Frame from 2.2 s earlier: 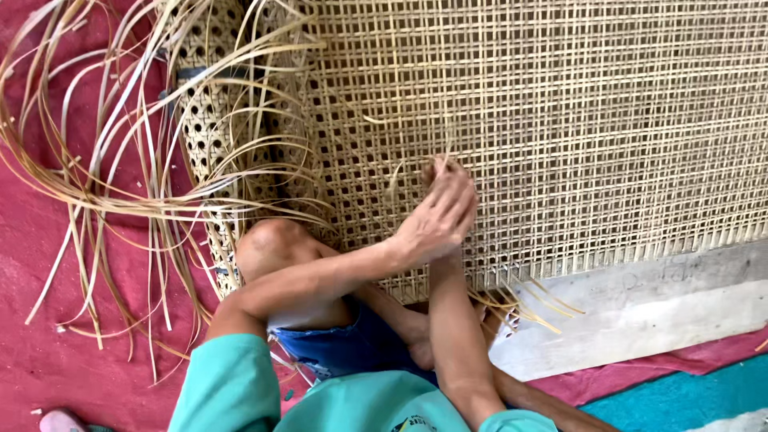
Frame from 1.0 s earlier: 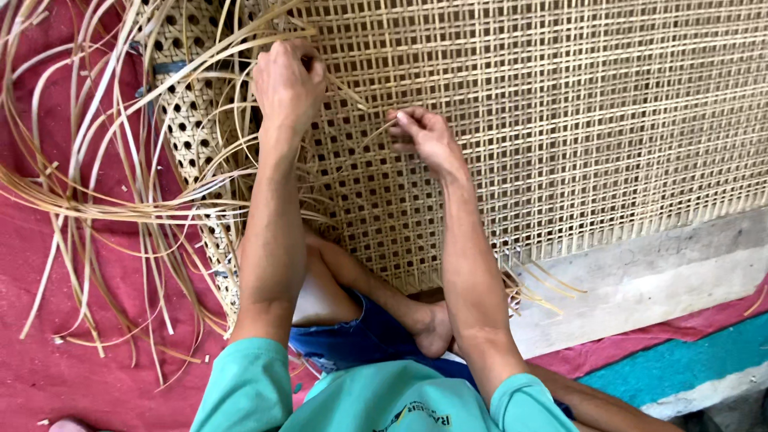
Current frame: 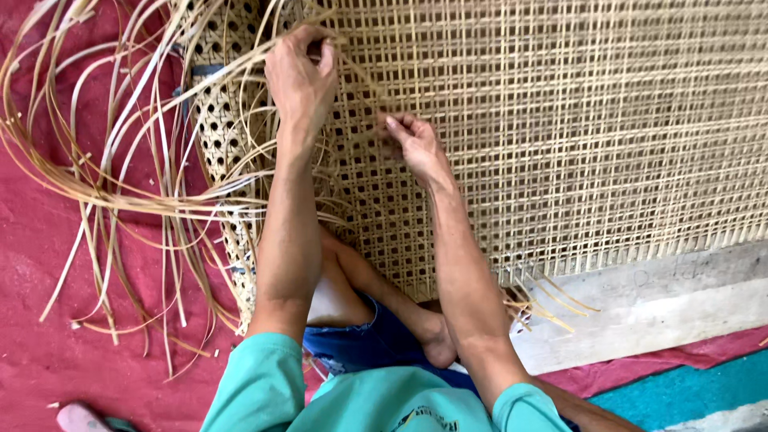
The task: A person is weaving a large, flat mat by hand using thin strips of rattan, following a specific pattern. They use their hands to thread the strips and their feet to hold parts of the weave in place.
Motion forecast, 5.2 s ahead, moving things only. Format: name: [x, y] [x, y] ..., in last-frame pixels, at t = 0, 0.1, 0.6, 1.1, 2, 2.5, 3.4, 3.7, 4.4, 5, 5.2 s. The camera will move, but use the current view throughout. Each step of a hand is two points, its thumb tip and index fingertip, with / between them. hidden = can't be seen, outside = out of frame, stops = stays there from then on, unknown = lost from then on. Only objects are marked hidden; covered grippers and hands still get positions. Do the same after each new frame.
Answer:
thin rattan strip: [350, 65] [346, 61] [350, 35] [350, 32] [336, 63] [344, 51] [420, 136] [370, 33] [359, 33] [361, 31] [366, 28]
left hand: [325, 43]/[332, 37] [321, 41]/[326, 31] [393, 140]/[396, 144] [353, 128]/[359, 132] [404, 147]/[409, 144] [393, 141]/[397, 142] [397, 127]/[400, 127] [451, 162]/[450, 160] [395, 146]/[398, 143] [411, 135]/[422, 135] [370, 122]/[379, 112]
right hand: [389, 126]/[381, 123] [385, 123]/[378, 117] [425, 132]/[424, 133] [388, 126]/[398, 127] [428, 140]/[431, 141] [407, 138]/[415, 139] [470, 166]/[474, 165] [498, 172]/[501, 172] [426, 151]/[426, 154] [491, 176]/[493, 176] [506, 182]/[510, 182]

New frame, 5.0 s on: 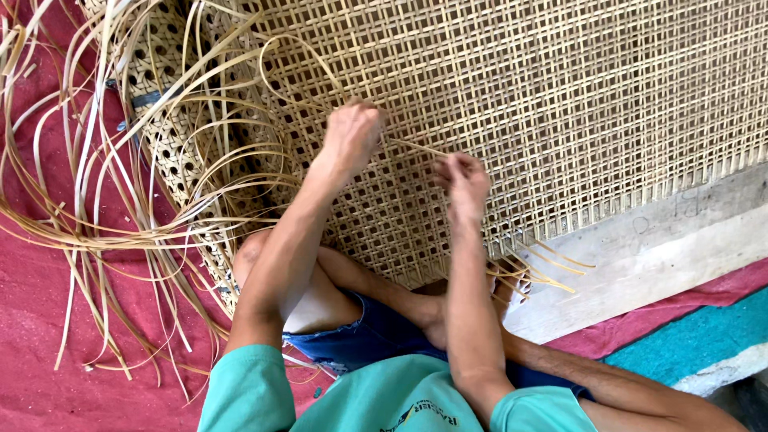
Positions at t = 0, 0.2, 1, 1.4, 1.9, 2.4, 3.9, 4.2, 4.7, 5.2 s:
thin rattan strip: [288, 37] [292, 32] [433, 157] [493, 188] [478, 194] [394, 144] [348, 127] [343, 124] [365, 123] [388, 144]
left hand: [366, 130]/[377, 128] [322, 125]/[329, 113] [346, 102]/[356, 96] [399, 138]/[406, 137] [431, 177]/[400, 193] [383, 158]/[382, 167] [395, 167]/[398, 164] [396, 165]/[407, 164] [381, 156]/[389, 148] [374, 150]/[369, 156]
right hand: [450, 156]/[453, 156] [468, 160]/[473, 158] [546, 196]/[536, 192] [645, 252]/[645, 250] [547, 208]/[550, 200] [420, 153]/[419, 151] [419, 158]/[426, 158] [416, 158]/[424, 159] [474, 167]/[476, 163] [455, 167]/[458, 158]

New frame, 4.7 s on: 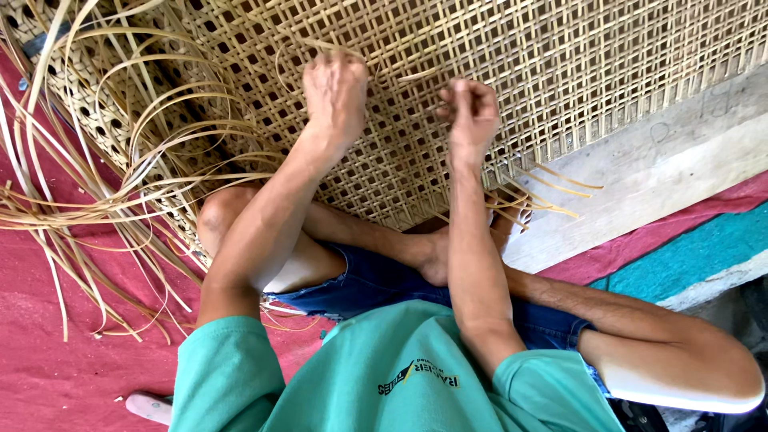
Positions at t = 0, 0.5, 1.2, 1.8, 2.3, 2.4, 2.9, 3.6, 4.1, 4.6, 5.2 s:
thin rattan strip: [314, 43] [340, 67] [531, 123] [413, 93] [396, 88] [397, 88] [418, 81] [406, 87] [428, 94] [424, 95] [606, 185]
left hand: [342, 85]/[350, 73] [317, 79]/[313, 86] [402, 71]/[413, 54] [421, 136]/[404, 138] [389, 119]/[389, 112] [389, 119]/[392, 113] [441, 115]/[449, 104] [412, 125]/[412, 121] [407, 109]/[412, 99] [430, 98]/[420, 99] [534, 156]/[542, 146]
right hand: [452, 86]/[456, 81] [431, 88]/[433, 76] [710, 184]/[716, 182] [450, 100]/[455, 100] [413, 99]/[417, 96] [417, 99]/[419, 95] [466, 117]/[469, 113] [441, 103]/[444, 101] [480, 107]/[482, 104] [492, 115]/[495, 113] [762, 211]/[767, 213]

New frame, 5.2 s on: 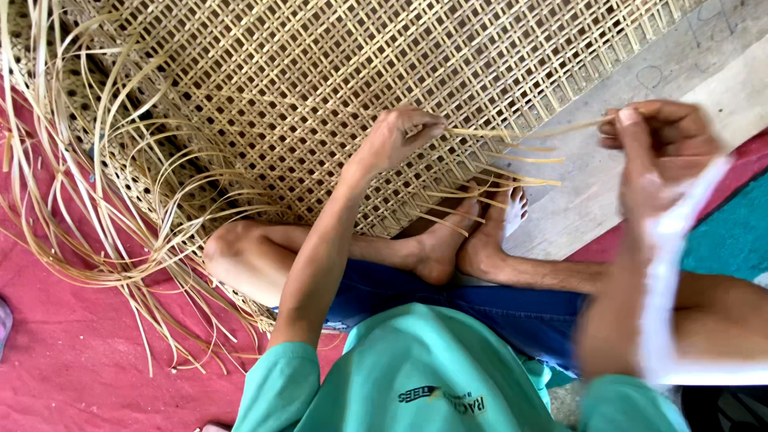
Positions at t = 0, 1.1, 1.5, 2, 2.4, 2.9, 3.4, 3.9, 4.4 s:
thin rattan strip: [498, 133] [394, 122] [385, 128] [400, 113] [392, 108] [393, 109] [393, 110] [396, 113] [456, 112]
left hand: [437, 129]/[441, 118] [390, 137]/[387, 143] [382, 140]/[377, 141] [404, 128]/[403, 123] [424, 129]/[426, 125] [412, 139]/[415, 131] [405, 126]/[406, 120] [396, 127]/[392, 127] [397, 105]/[403, 99]
right hand: [645, 108]/[654, 109] [413, 109]/[412, 110] [405, 118]/[405, 121] [423, 115]/[423, 111] [438, 113]/[439, 111] [422, 125]/[426, 128] [443, 113]/[445, 114] [436, 116]/[439, 110] [530, 108]/[531, 107]

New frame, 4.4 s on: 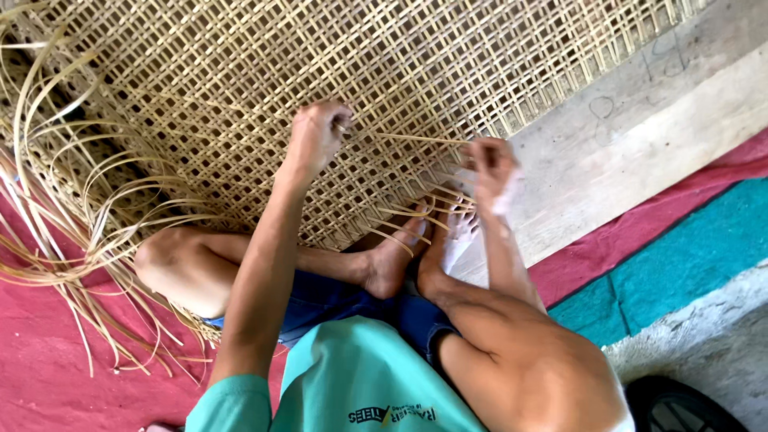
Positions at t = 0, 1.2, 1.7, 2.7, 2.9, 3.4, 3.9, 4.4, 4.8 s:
thin rattan strip: [402, 137] [375, 154] [386, 144] [480, 142] [437, 147] [400, 157] [438, 138] [482, 149] [419, 163]
left hand: [345, 123]/[350, 118] [370, 174]/[372, 177] [386, 151]/[386, 160] [445, 155]/[454, 144] [420, 162]/[417, 158] [394, 176]/[394, 174] [415, 141]/[421, 135] [449, 165]/[455, 157] [414, 178]/[412, 175]
right hand: [473, 142]/[474, 141] [394, 143]/[400, 142] [399, 142]/[402, 140] [558, 134]/[564, 138] [469, 134]/[472, 132] [417, 146]/[422, 145] [467, 133]/[470, 134] [528, 134]/[530, 134] [439, 148]/[442, 145]

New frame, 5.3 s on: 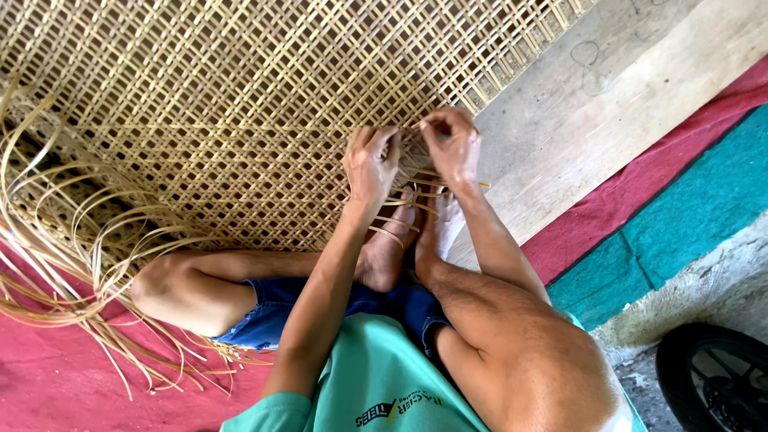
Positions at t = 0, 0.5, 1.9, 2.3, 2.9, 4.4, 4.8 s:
thin rattan strip: [408, 130] [481, 127] [421, 140] [424, 139] [426, 139] [429, 132] [434, 133]
left hand: [394, 138]/[396, 134] [449, 137]/[461, 124] [425, 163]/[424, 156] [427, 155]/[425, 149] [436, 152]/[432, 149] [417, 143]/[425, 139] [425, 144]/[433, 141]
right hand: [424, 123]/[427, 122] [524, 118]/[526, 121] [432, 139]/[439, 137] [433, 138]/[439, 135] [435, 139]/[439, 136] [442, 134]/[448, 123] [441, 131]/[447, 124]

